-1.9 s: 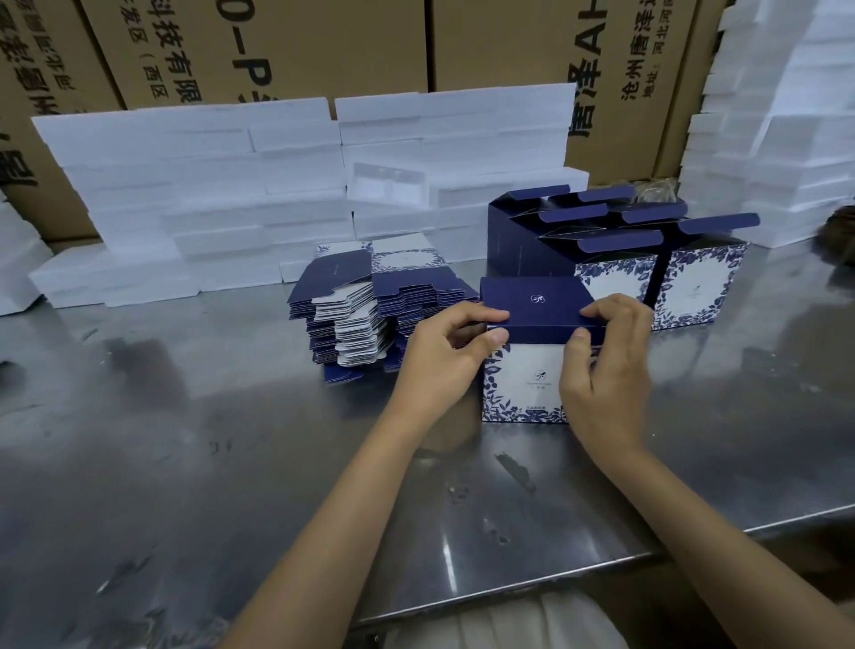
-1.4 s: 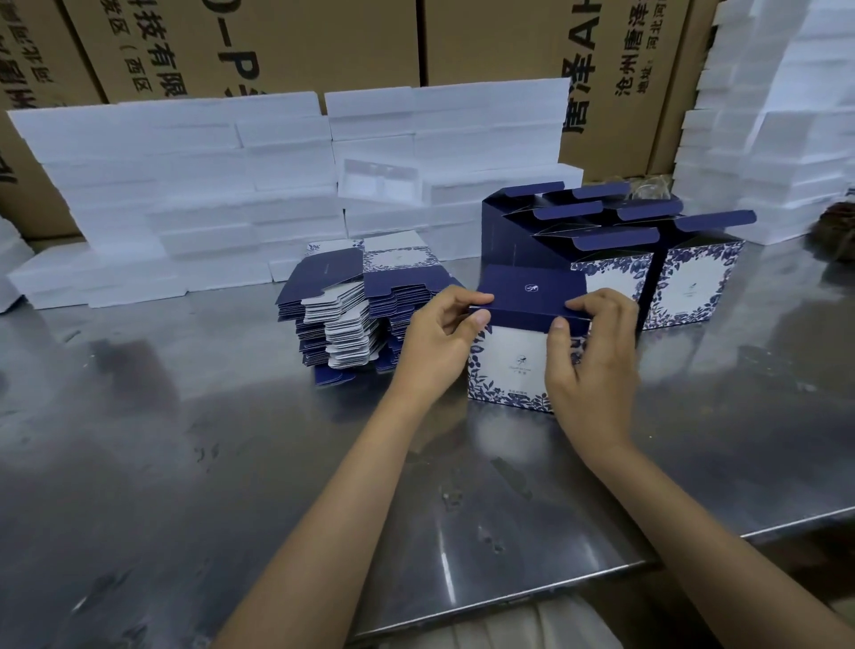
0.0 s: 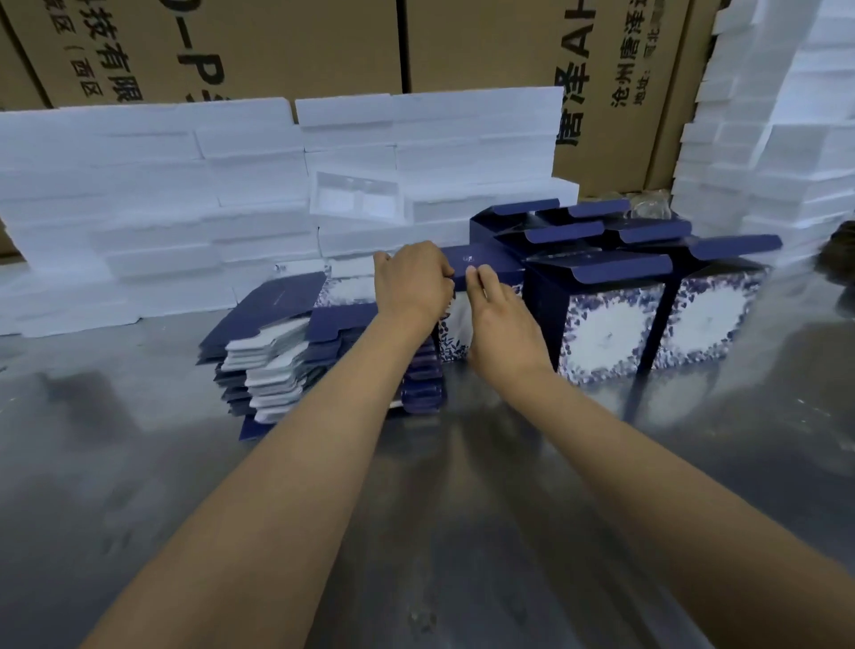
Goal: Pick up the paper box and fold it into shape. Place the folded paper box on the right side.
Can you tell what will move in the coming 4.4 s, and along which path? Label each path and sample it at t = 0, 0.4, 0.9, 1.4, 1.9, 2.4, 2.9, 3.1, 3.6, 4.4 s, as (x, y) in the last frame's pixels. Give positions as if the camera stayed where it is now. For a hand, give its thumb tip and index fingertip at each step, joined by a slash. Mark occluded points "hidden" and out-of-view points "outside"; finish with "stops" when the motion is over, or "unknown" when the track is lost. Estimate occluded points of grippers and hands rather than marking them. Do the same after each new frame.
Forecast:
navy and white floral paper box: (470, 301) (452, 256) (441, 251) (369, 230) stops
navy and white floral paper box: (321, 305) (321, 305) (321, 305) (319, 295) (291, 255) (340, 234) (317, 250) (326, 261) (332, 297) (336, 313)
left hand: (444, 272)/(450, 269) (424, 253)/(434, 245) (407, 249)/(419, 202) (262, 311)/(252, 337) (237, 265)/(205, 243) (337, 253)/(327, 224) (245, 275)/(237, 272) (241, 258)/(253, 265) (222, 241)/(242, 272) (219, 237)/(234, 286)
right hand: (485, 338)/(476, 261) (465, 304)/(460, 235) (458, 284)/(463, 228) (392, 292)/(396, 305) (394, 251)/(394, 299) (391, 190)/(348, 222) (409, 265)/(393, 267) (420, 272)/(403, 272) (403, 258)/(391, 269) (404, 252)/(393, 276)

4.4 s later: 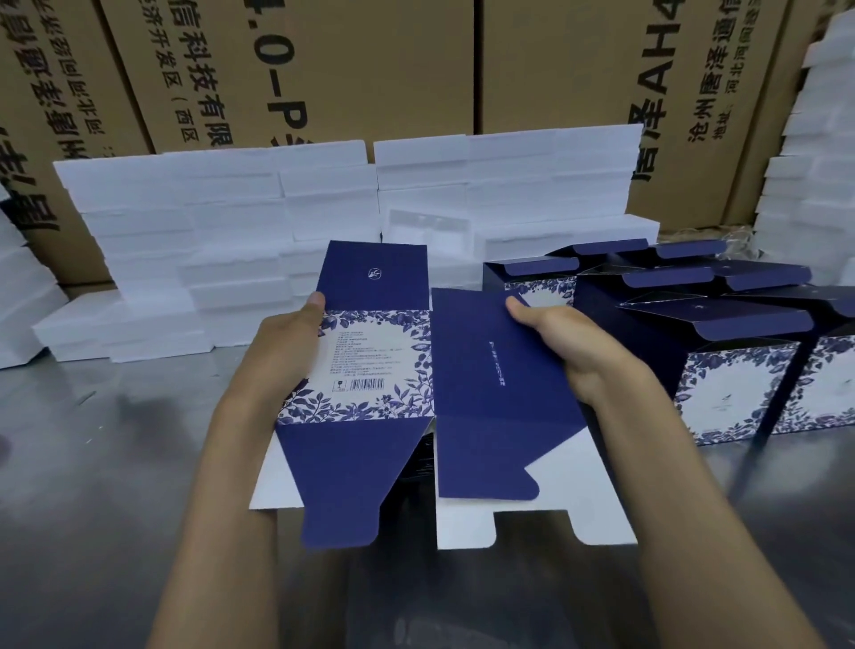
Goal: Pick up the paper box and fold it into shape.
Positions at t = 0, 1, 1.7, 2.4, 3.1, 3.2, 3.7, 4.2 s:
navy and white floral paper box: (433, 368) (440, 291) (427, 334) (422, 333) stops
left hand: (317, 284)/(327, 334) (410, 285)/(362, 215) (428, 275)/(433, 263) (411, 305)/(409, 286) (404, 308)/(404, 288) (405, 308)/(405, 287) (403, 314)/(403, 288) (402, 322)/(405, 285)
right hand: (501, 302)/(487, 326) (547, 280)/(523, 295) (456, 321)/(461, 278) (463, 386)/(496, 387) (459, 364)/(493, 377) (458, 348)/(495, 363) (458, 323)/(498, 347) (464, 303)/(493, 328)

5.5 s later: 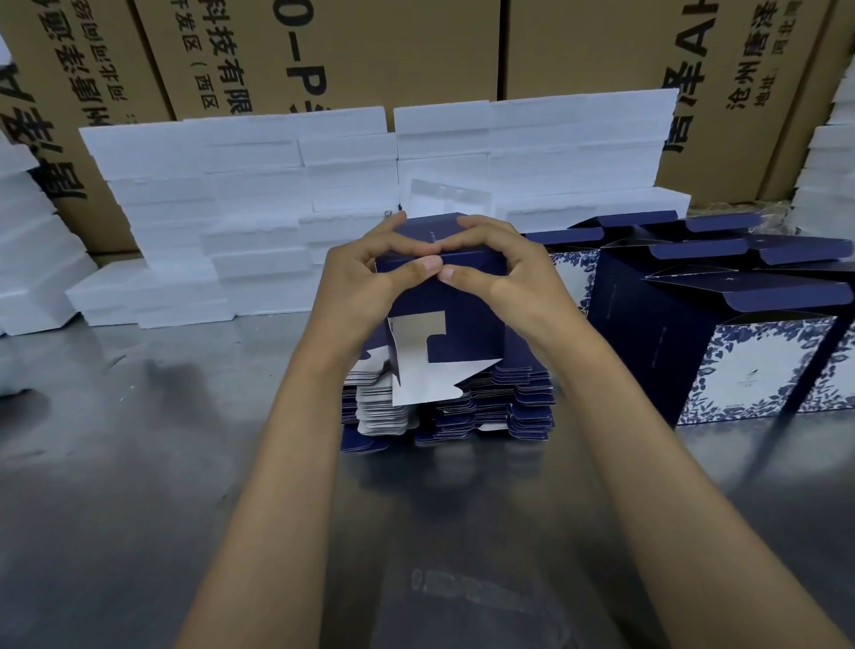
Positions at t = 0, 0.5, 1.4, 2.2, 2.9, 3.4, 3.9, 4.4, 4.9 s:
navy and white floral paper box: (444, 294) (442, 294) (410, 219) (426, 199) (445, 268) (436, 281) (462, 290) stops
left hand: (439, 264)/(442, 246) (429, 274)/(428, 250) (345, 242)/(335, 210) (389, 238)/(350, 174) (435, 330)/(417, 356) (434, 269)/(426, 233) (456, 270)/(449, 242) (452, 267)/(455, 244) (439, 263)/(453, 246)
right hand: (444, 273)/(440, 247) (446, 267)/(446, 251) (489, 228)/(493, 210) (485, 200)/(492, 161) (475, 259)/(467, 227) (443, 299)/(437, 235) (463, 273)/(456, 245) (477, 265)/(470, 245) (483, 259)/(477, 240)

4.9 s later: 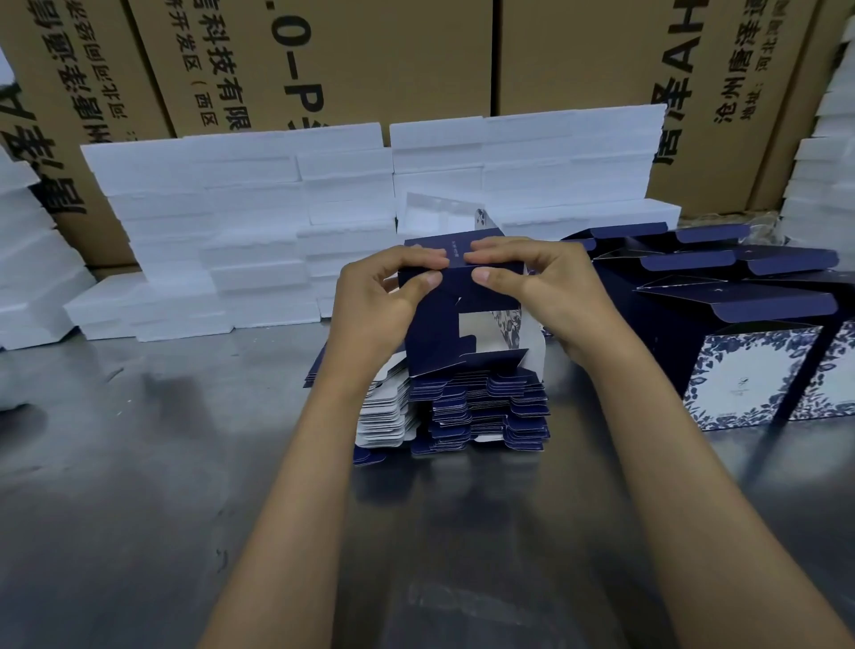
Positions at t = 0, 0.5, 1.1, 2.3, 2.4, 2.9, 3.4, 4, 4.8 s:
navy and white floral paper box: (461, 302) (459, 296) (455, 291) (460, 293) (460, 293) (468, 292) (467, 291) (478, 257) (509, 481)
left hand: (434, 278)/(447, 260) (488, 345)/(459, 286) (459, 320)/(445, 300) (448, 327)/(417, 239) (448, 323)/(413, 234) (451, 319)/(431, 248) (393, 255)/(404, 259) (434, 248)/(346, 227) (443, 427)/(416, 414)
right hand: (477, 272)/(471, 254) (491, 254)/(477, 236) (469, 334)/(468, 268) (466, 303)/(485, 278) (470, 300)/(487, 275) (473, 272)/(490, 284) (524, 221)/(501, 270) (565, 261)/(546, 273) (563, 387)/(531, 388)

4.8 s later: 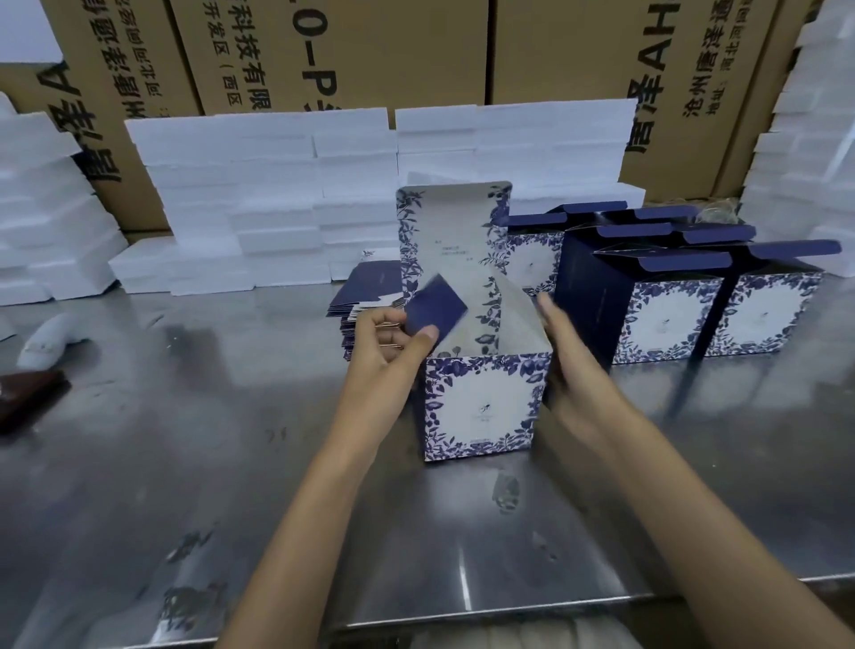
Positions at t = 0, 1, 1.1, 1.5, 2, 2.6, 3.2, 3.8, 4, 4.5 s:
navy and white floral paper box: (478, 368) (473, 367) (473, 369) (473, 370) (472, 370) (474, 376) (473, 373) (473, 380) (468, 381) (461, 384)
left hand: (434, 326)/(416, 319) (421, 314)/(402, 338) (426, 308)/(403, 332) (428, 300)/(403, 325) (417, 303)/(400, 315) (484, 320)/(459, 313) (490, 338)/(456, 315) (488, 349)/(456, 321) (478, 332)/(454, 319) (382, 249)/(402, 262)
right hand: (516, 303)/(499, 314) (501, 343)/(512, 292) (501, 344)/(510, 294) (503, 344)/(507, 295) (498, 343)/(501, 291) (503, 329)/(534, 361) (503, 316)/(549, 335) (496, 301)/(534, 319) (494, 296)/(528, 318) (519, 226)/(500, 276)

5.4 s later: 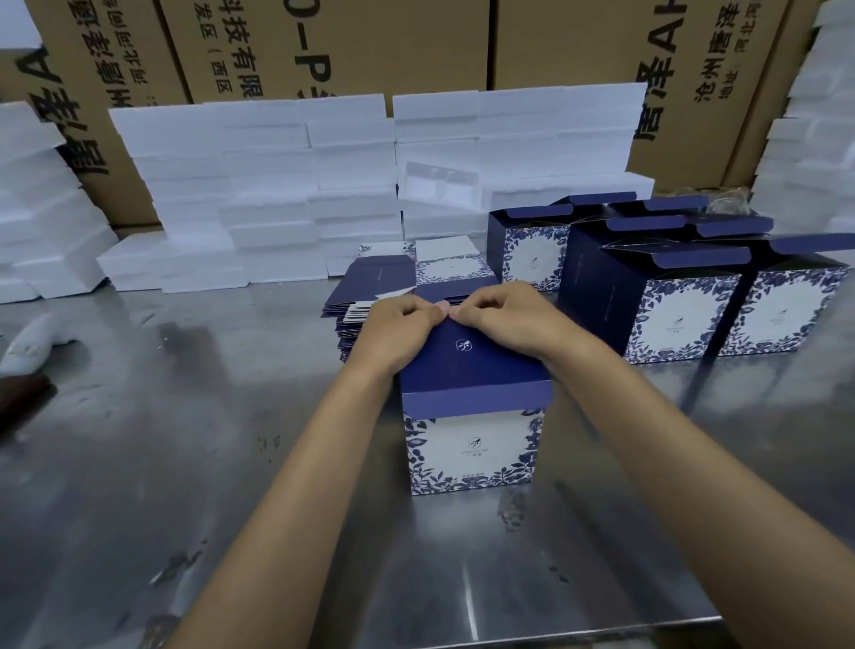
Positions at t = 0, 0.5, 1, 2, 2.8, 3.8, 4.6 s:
navy and white floral paper box: (473, 399) (472, 401) (473, 400) (455, 379) (459, 377) (599, 365) (595, 328)
left hand: (446, 303)/(447, 319) (440, 305)/(438, 329) (441, 321)/(432, 314) (453, 363)/(454, 346) (424, 371)/(431, 343) (590, 365)/(595, 322) (575, 319)/(585, 292)
right hand: (448, 308)/(451, 321) (461, 308)/(467, 325) (477, 298)/(492, 322) (467, 358)/(466, 361) (489, 370)/(483, 341) (648, 350)/(630, 330) (620, 330)/(617, 301)

